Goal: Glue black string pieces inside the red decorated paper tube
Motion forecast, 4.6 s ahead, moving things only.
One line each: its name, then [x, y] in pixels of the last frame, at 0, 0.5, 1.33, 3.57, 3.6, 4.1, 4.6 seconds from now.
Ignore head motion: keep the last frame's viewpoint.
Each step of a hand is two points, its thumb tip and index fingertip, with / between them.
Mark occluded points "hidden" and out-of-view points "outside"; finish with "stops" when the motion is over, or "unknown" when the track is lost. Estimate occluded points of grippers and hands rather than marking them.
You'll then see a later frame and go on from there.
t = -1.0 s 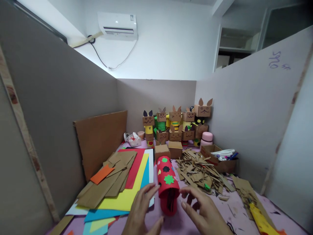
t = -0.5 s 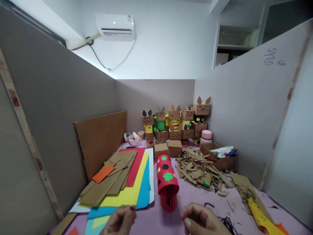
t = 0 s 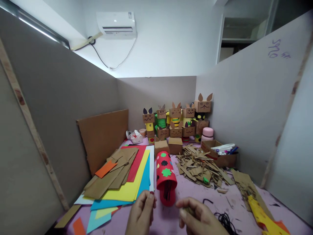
left hand: [156, 191]/[156, 205] [163, 187]/[164, 195] [171, 192]/[168, 201] unknown
right hand: [180, 211]/[175, 210] [173, 188]/[177, 198] [172, 191]/[175, 197] unknown

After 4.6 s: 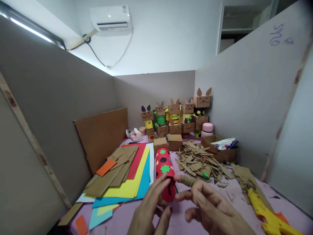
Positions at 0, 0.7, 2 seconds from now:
left hand: [172, 205]/[168, 182] [137, 152]/[136, 148] unknown
right hand: [193, 192]/[189, 201] [202, 150]/[201, 156] [185, 202]/[180, 196]

